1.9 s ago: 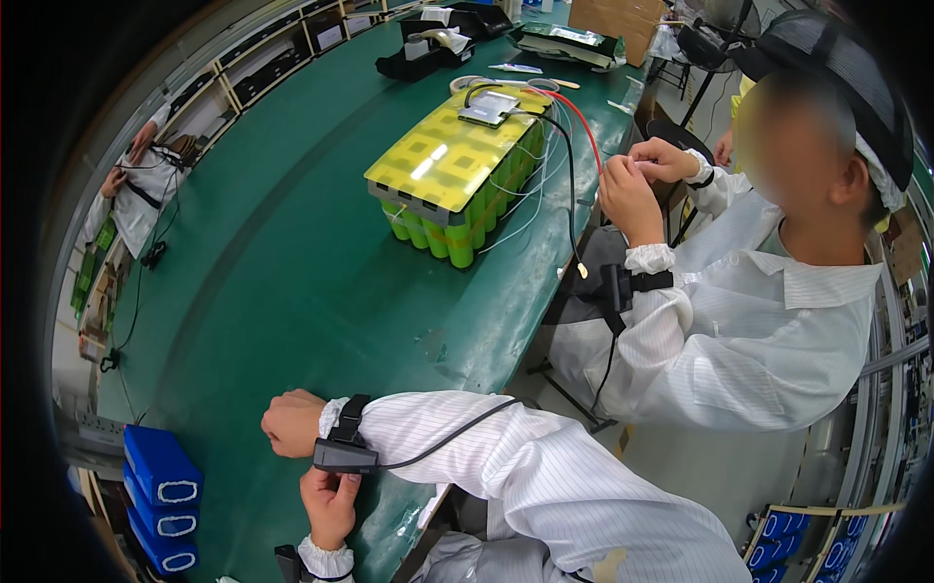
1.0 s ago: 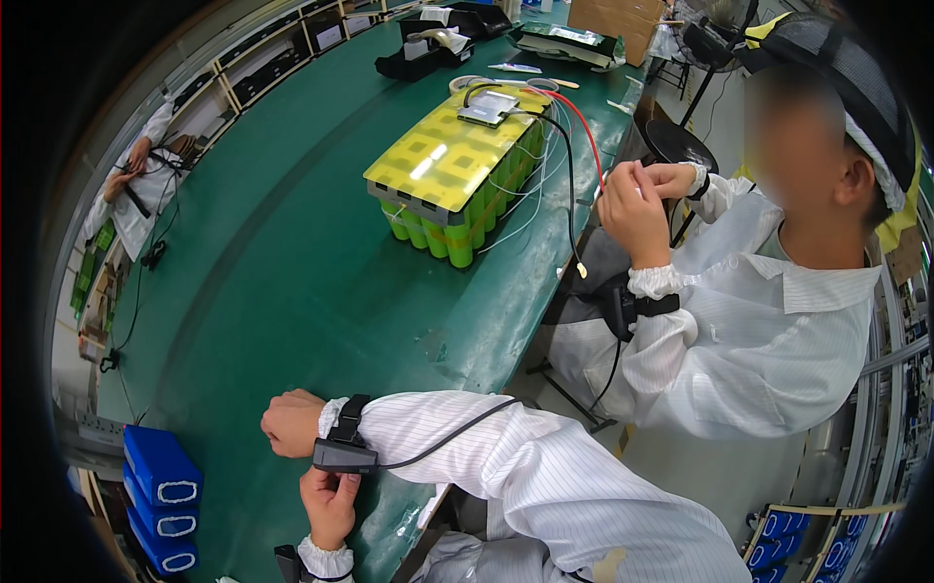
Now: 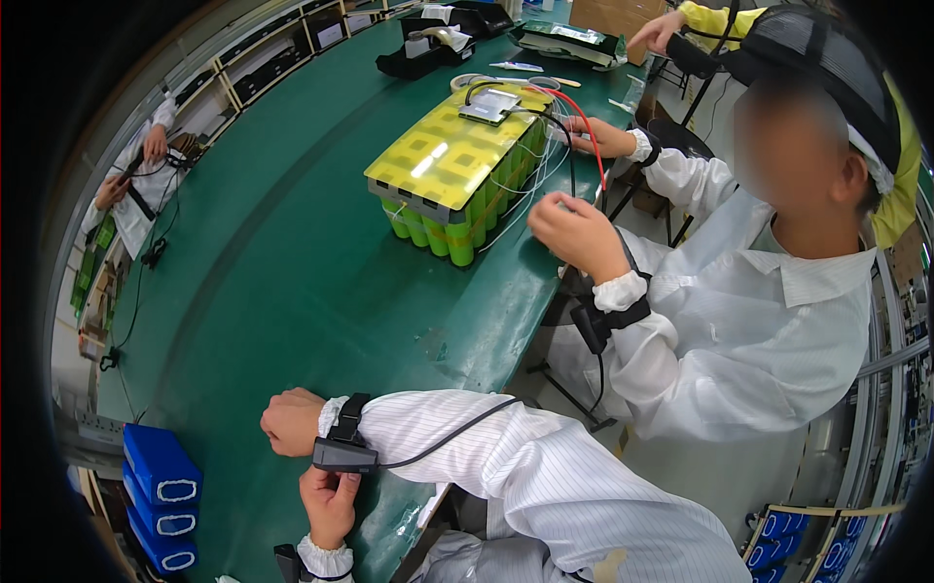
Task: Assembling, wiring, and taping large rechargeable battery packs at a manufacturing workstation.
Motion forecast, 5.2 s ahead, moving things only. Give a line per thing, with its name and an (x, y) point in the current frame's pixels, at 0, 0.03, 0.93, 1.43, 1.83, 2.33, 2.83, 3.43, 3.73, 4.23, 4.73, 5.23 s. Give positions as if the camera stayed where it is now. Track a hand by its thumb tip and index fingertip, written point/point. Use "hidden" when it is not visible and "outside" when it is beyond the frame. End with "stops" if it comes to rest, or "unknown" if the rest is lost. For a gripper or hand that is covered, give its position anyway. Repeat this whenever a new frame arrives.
left hand: (354, 469)/(352, 467) (354, 469)/(352, 467) (355, 469)/(353, 467) (356, 469)/(356, 467) (356, 468)/(356, 467) (359, 468)/(358, 468) (365, 471)/(362, 470) (405, 436)/(403, 430) (412, 440)/(407, 430) (367, 436)/(363, 439) (381, 293)/(363, 269) (426, 296)/(399, 259)
right hand: (283, 437)/(284, 437) (283, 437)/(284, 437) (286, 437)/(286, 437) (286, 437)/(287, 437) (284, 435)/(286, 437) (285, 434)/(288, 436) (289, 438)/(293, 439) (354, 385)/(349, 383) (394, 370)/(386, 360) (394, 472)/(383, 460) (515, 479)/(516, 457) (576, 485)/(586, 461)

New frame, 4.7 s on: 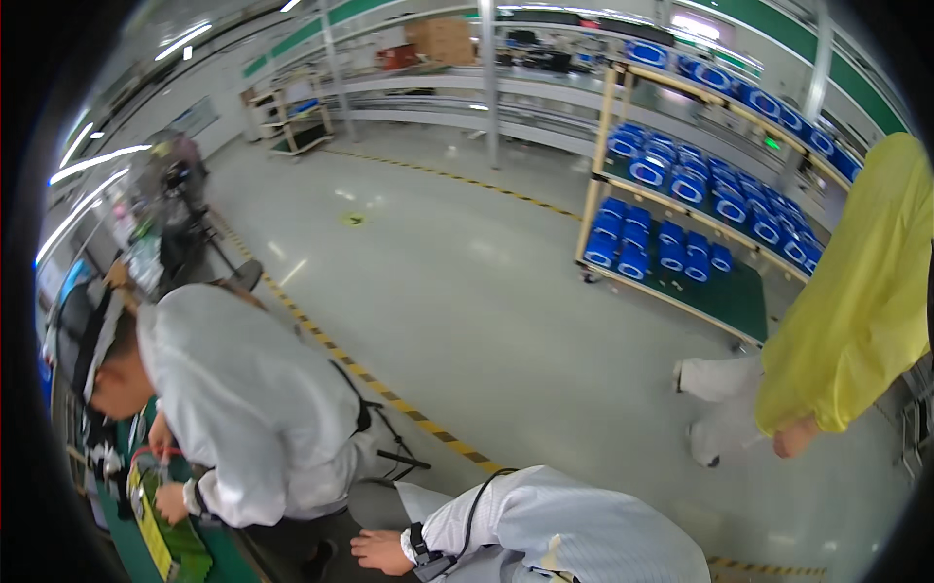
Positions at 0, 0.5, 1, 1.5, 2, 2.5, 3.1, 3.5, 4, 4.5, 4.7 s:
left hand: outside (238, 569)/(218, 570) (226, 568)/(193, 571) (224, 565)/(190, 563) (224, 562)/(190, 557) (227, 563)/(199, 561) (225, 565)/(228, 568) outside outside outside (257, 582)/outside
right hand: (385, 569)/(365, 562) (415, 520)/(396, 507) (411, 531)/(393, 523) (413, 520)/(395, 511) (413, 518)/(396, 510) (412, 516)/(398, 511) (404, 524)/(390, 517) (399, 535)/(396, 529) (406, 521)/(401, 514) (405, 505)/(396, 495) (394, 542)/(390, 537)

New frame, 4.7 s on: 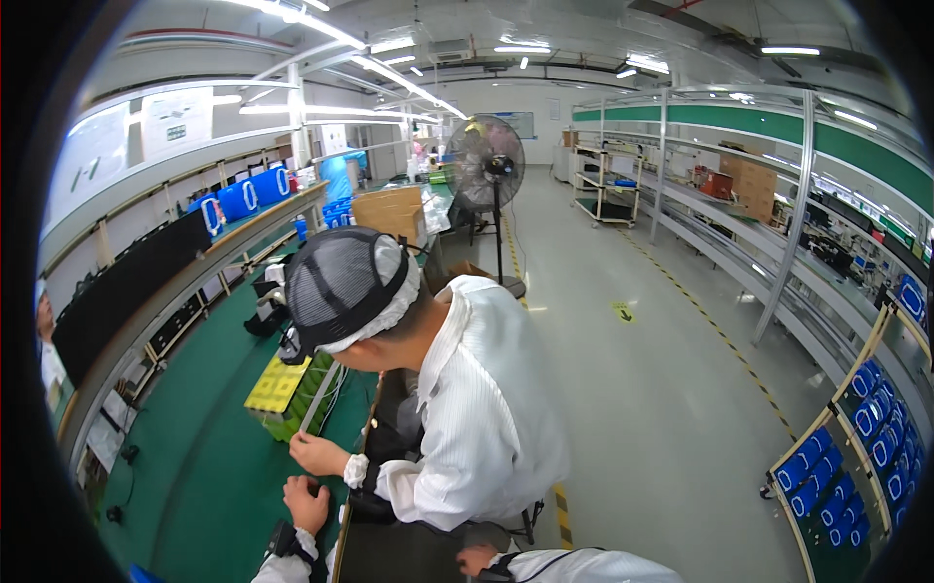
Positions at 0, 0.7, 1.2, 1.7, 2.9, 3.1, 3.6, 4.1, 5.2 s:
left hand: (324, 492)/(315, 489) (252, 581)/(261, 574) outside outside outside stops
right hand: (459, 568)/(459, 562) outside outside outside outside outside stops

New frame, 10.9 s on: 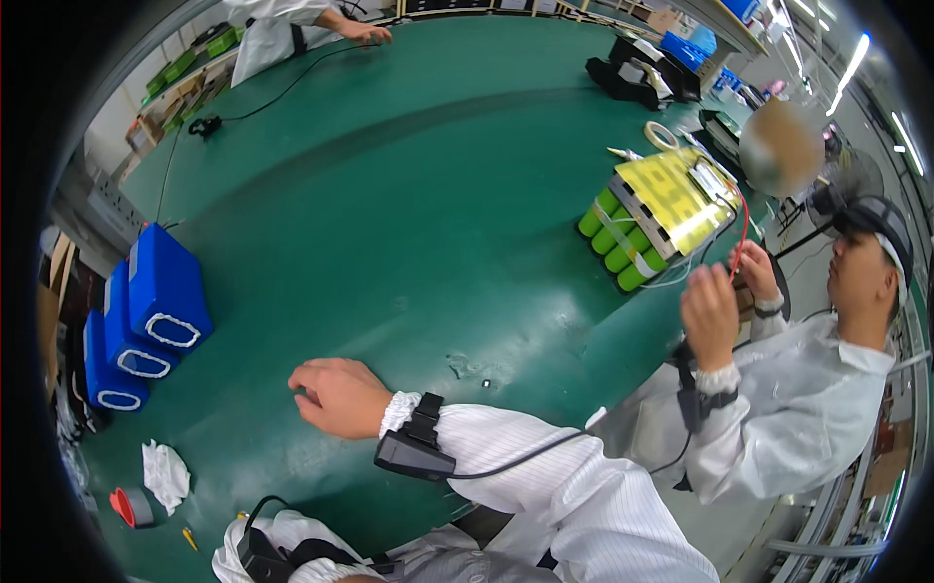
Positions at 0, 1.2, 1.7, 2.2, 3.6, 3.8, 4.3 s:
left hand: outside (154, 486)/(429, 370) (166, 552)/(508, 528) outside/(566, 560) outside outside outside
right hand: (306, 401)/(305, 392) (308, 416)/(298, 395) (302, 393)/(297, 385) (299, 394)/(296, 385) (532, 201)/(550, 185) (557, 205)/(579, 192) (559, 204)/(584, 193)

